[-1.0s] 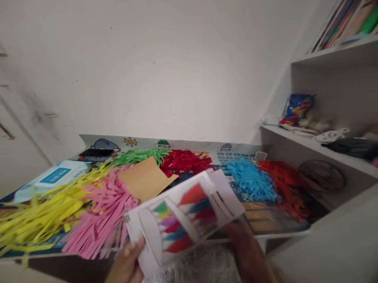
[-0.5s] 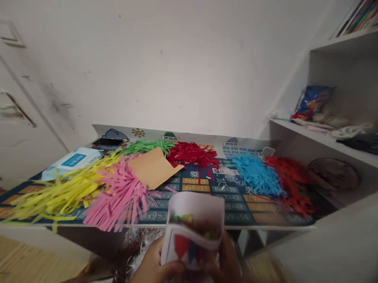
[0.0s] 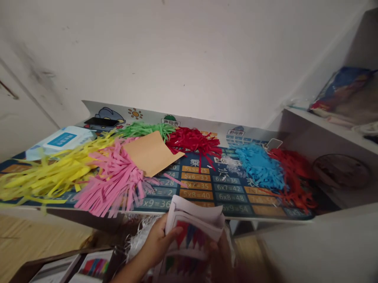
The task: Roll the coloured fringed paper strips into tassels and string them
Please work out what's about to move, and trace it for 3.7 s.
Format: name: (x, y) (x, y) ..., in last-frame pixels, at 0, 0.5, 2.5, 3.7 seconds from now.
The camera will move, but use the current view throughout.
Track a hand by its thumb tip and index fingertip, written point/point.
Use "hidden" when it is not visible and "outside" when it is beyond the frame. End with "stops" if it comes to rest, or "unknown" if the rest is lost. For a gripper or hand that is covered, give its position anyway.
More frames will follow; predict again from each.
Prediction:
stack of white paper sheets with colourful printed patterns: (193, 242) (193, 233) (194, 229) (190, 232)
left hand: (182, 222)/(185, 213) (178, 219)/(176, 203) (179, 210)/(186, 204) (188, 225)/(194, 215)

